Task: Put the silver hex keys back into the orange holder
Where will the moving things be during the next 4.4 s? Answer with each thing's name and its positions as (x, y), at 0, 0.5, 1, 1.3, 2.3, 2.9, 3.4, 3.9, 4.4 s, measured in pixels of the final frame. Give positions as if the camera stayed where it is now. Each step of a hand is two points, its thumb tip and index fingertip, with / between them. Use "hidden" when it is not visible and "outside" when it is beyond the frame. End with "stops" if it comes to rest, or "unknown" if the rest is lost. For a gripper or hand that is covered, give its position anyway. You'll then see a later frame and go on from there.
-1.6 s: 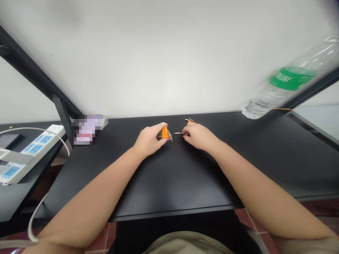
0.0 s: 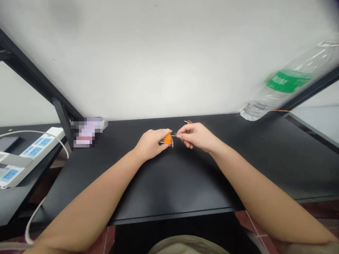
orange hex key holder: (167, 139) (164, 134) (163, 134) (164, 133) (166, 136) (166, 136) (167, 136) (162, 133) (164, 135)
left hand: (168, 144)/(172, 132) (164, 138)/(167, 127) (164, 138)/(168, 127) (164, 138)/(168, 126) (167, 141)/(169, 128) (166, 141)/(169, 128) (167, 140)/(170, 129) (163, 138)/(165, 127) (164, 139)/(166, 128)
right hand: (176, 136)/(178, 138) (171, 136)/(164, 129) (182, 135)/(179, 133) (186, 137)/(184, 139) (177, 139)/(176, 138) (178, 136)/(178, 138) (171, 127)/(174, 135) (181, 138)/(180, 137) (181, 144)/(181, 143)

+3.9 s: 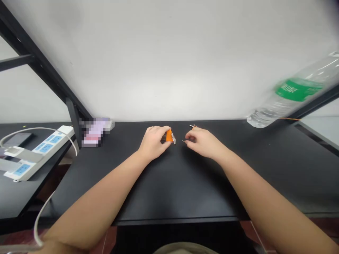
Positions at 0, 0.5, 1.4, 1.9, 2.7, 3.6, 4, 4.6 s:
orange hex key holder: (169, 135) (171, 137) (175, 141) (171, 137) (158, 132) stops
orange hex key holder: (198, 128) (198, 128) (198, 128) (198, 128) (198, 128) (177, 145) (177, 141) (175, 139)
silver hex key: (185, 141) (182, 140) (181, 135) hidden hidden hidden hidden hidden
left hand: (169, 141)/(171, 131) (170, 142)/(173, 131) (174, 144)/(179, 134) (170, 141)/(173, 133) (159, 135)/(160, 128) (173, 151)/(178, 150) (173, 142)/(175, 141) (177, 146)/(176, 140)
right hand: (187, 142)/(185, 140) (187, 148)/(187, 147) (183, 134)/(184, 136) (176, 137)/(170, 134) (193, 136)/(189, 135) (179, 147)/(180, 149) (178, 146)/(177, 145) (176, 140)/(179, 144)

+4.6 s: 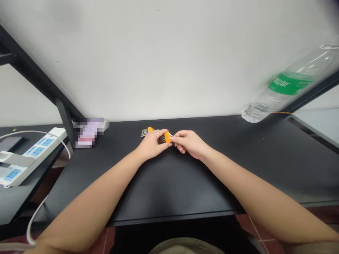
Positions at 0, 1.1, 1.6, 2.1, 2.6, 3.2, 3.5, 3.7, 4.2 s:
orange hex key holder: (167, 138) (167, 142) (163, 140) (164, 141) (163, 140) (172, 143) (173, 143) (167, 140) (164, 138)
bunch of large silver hex keys: (172, 138) (175, 141) (177, 141) (182, 142) (177, 144) stops
bunch of small silver hex keys: hidden hidden hidden hidden hidden hidden hidden (174, 134) (180, 140)
left hand: (171, 144)/(171, 139) (169, 148)/(163, 146) (166, 147)/(160, 145) (166, 146)/(161, 145) (166, 146)/(161, 144) (174, 150)/(176, 138) (175, 150)/(175, 139) (169, 146)/(170, 137) (165, 143)/(165, 132)
right hand: (170, 138)/(174, 142) (174, 141)/(179, 148) (180, 139)/(188, 146) (189, 138)/(193, 139) (186, 147)/(188, 145) (173, 140)/(174, 145) (173, 137)/(178, 144) (177, 132)/(182, 139) (183, 139)/(190, 144)

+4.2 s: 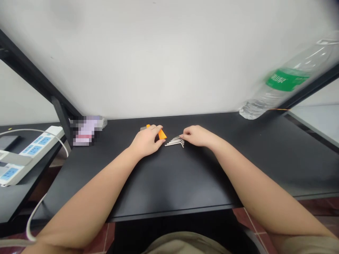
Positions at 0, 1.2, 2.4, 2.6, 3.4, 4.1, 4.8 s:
large silver hex key: hidden (172, 143) (165, 139) (163, 139) (164, 140) (167, 140) (168, 140)
right hand: (181, 136)/(188, 141) (182, 145)/(181, 147) (178, 142)/(178, 143) (180, 144)/(178, 145) (180, 138)/(179, 141) (178, 135)/(176, 137) (172, 133)/(174, 134)

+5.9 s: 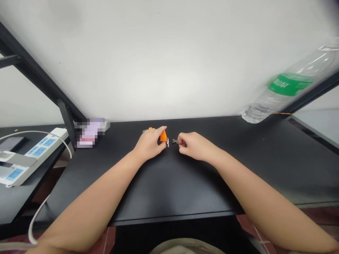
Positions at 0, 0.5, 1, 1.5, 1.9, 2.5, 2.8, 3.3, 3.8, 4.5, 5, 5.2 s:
orange hex key holder: (164, 136) (167, 140) (167, 141) (164, 138) (164, 139) (166, 139) (166, 141) (167, 139) (165, 139) (167, 140) (169, 142) (166, 139)
silver hex key: hidden hidden hidden hidden hidden hidden hidden hidden (177, 139) (175, 138) (174, 136) (171, 135)
left hand: (163, 143)/(167, 129) (166, 145)/(170, 133) (167, 144)/(169, 134) (164, 143)/(167, 130) (164, 143)/(167, 131) (166, 145)/(170, 133) (166, 145)/(171, 134) (166, 143)/(171, 133) (165, 144)/(169, 131) (167, 146)/(171, 134) (168, 145)/(174, 136) (165, 143)/(170, 132)
right hand: (183, 148)/(182, 147) (179, 141)/(177, 144) (172, 141)/(171, 141) (185, 144)/(184, 146) (187, 145)/(186, 146) (183, 146)/(181, 145) (184, 144)/(180, 143) (172, 135)/(174, 140) (185, 140)/(182, 141) (182, 143)/(180, 143) (174, 135)/(177, 137) (172, 132)/(174, 138)

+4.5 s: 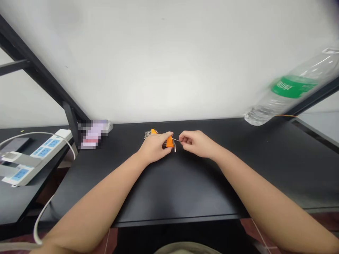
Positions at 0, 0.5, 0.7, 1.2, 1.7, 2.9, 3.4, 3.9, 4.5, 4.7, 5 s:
right hand: (185, 145)/(182, 145) (176, 138)/(179, 139) (175, 134)/(177, 140) (181, 143)/(177, 142) (190, 145)/(190, 147) (182, 139)/(183, 141) (172, 143)/(167, 135) (190, 143)/(189, 144) (184, 146)/(183, 145) (182, 142)/(183, 143) (175, 136)/(179, 141)

